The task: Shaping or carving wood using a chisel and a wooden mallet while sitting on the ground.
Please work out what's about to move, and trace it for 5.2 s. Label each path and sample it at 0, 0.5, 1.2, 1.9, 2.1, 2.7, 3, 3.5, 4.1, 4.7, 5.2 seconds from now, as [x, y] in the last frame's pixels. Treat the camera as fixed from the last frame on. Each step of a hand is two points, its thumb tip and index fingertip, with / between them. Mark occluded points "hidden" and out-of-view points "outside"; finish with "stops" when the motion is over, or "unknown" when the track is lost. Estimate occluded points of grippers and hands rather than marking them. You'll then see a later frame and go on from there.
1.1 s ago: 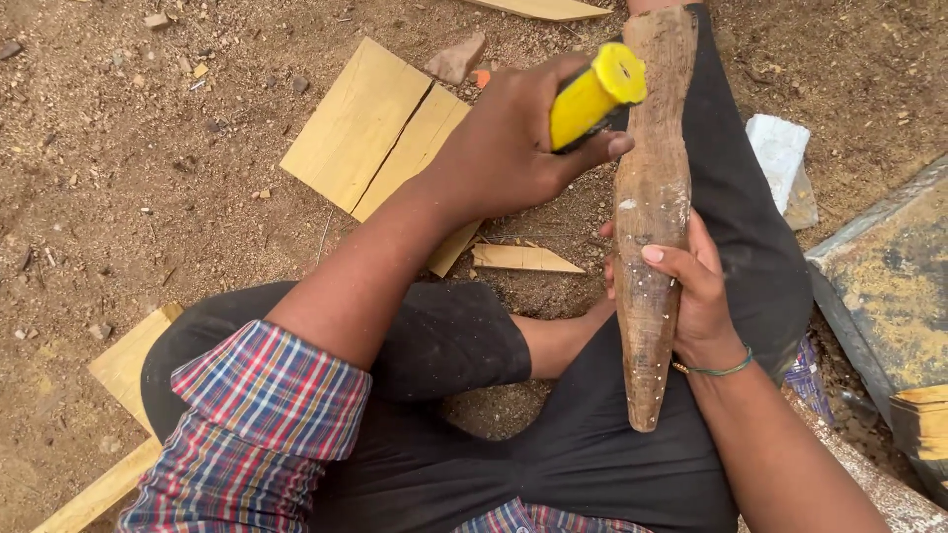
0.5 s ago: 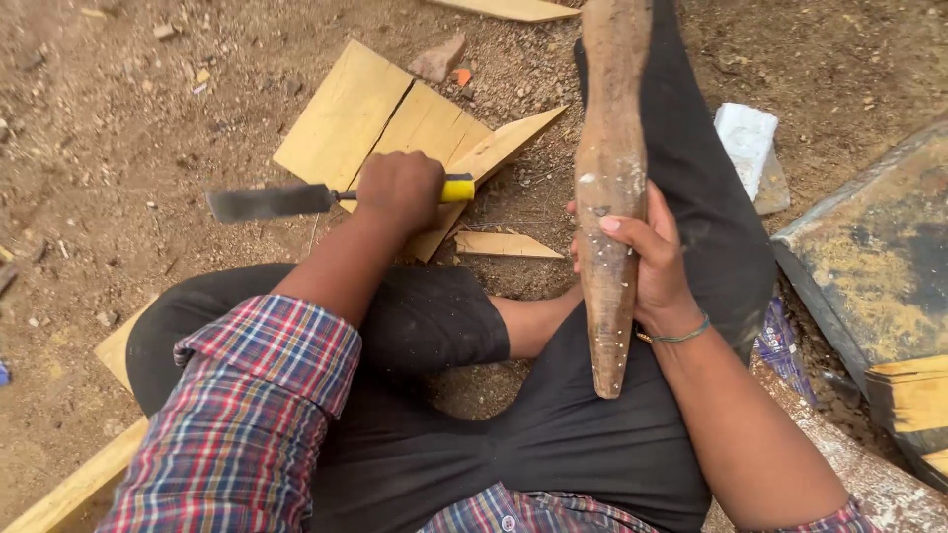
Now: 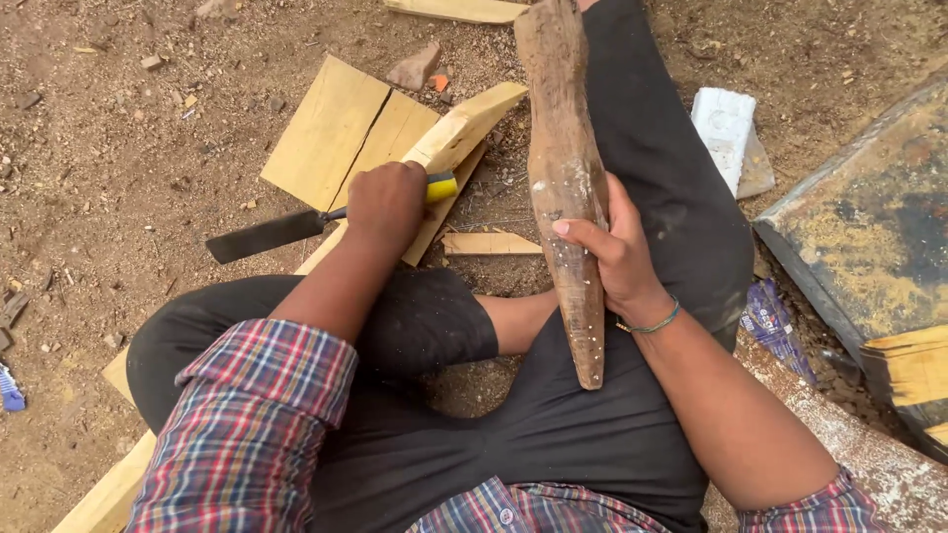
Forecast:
chisel with yellow and black handle: [335, 216] [338, 212] [272, 91] [372, 125] [427, 152] [408, 140] [406, 140] [378, 148] [404, 145] [395, 147] [432, 156]
brown wooden club mallet: [566, 185] [545, 190] [525, 213] [420, 257] [420, 257] [420, 257] [420, 257] [480, 217] [472, 233] [422, 325] [418, 363]
long pale wooden plank: [133, 471] [136, 459] [144, 439] stops
left hand: [421, 208]/[407, 188] [429, 204]/[384, 153] [358, 76]/[299, 66] [343, 130]/[330, 134] [415, 183]/[386, 162] [420, 164]/[400, 152] [423, 164]/[402, 143] [432, 169]/[404, 159] [444, 167]/[429, 126] [436, 168]/[424, 139] [473, 176]/[452, 105]
right hand: [565, 224]/[566, 175] [551, 222]/[557, 178] [526, 254]/[568, 193] [423, 208]/[416, 181] [431, 209]/[415, 178] [439, 206]/[426, 188] [440, 203]/[424, 186] [495, 214]/[547, 182] [578, 284]/[622, 159] [565, 359]/[608, 223] [544, 319]/[589, 200]

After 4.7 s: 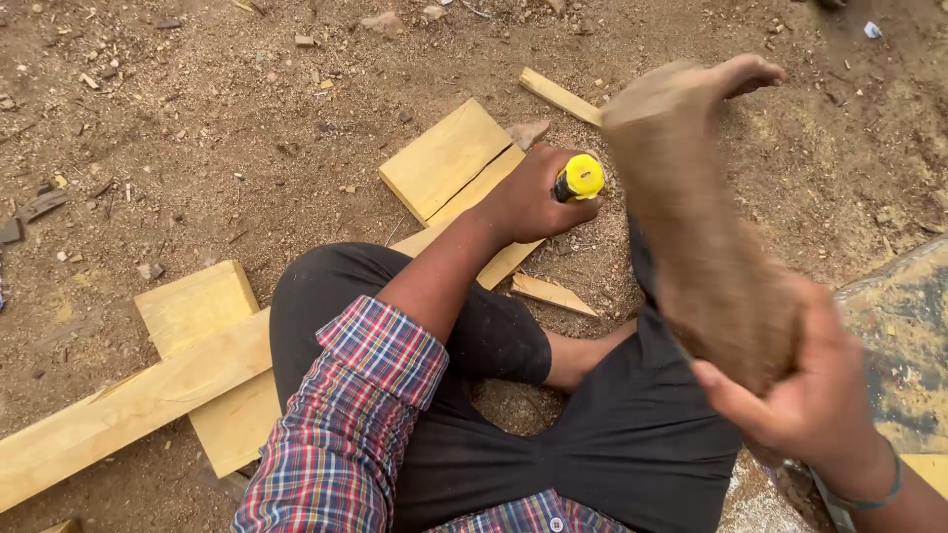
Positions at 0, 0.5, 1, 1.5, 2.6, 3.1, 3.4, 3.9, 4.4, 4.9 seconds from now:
chisel with yellow and black handle: [572, 182] [568, 201] [561, 191] [556, 174] [567, 194] [556, 182] [556, 180] [545, 165] [555, 156] [547, 148]
brown wooden club mallet: [714, 274] [711, 295] [757, 313] [754, 277] [746, 241] [755, 224] [746, 221] [769, 203] [766, 198] [781, 192]
left hand: [601, 206]/[594, 184] [599, 225]/[597, 172] [588, 219]/[582, 173] [588, 200]/[574, 170] [599, 212]/[578, 198] [598, 207]/[570, 194] [596, 207]/[568, 194] [589, 195]/[566, 181] [585, 184]/[573, 145] [582, 172]/[567, 160]
right hand: [700, 359]/[757, 271] [660, 337]/[708, 263] [679, 343]/[723, 257] [696, 337]/[743, 247] [696, 329]/[752, 237] [698, 312]/[752, 226] [694, 309]/[748, 229] [721, 305]/[788, 222] [726, 309]/[775, 220] [725, 308]/[795, 208]

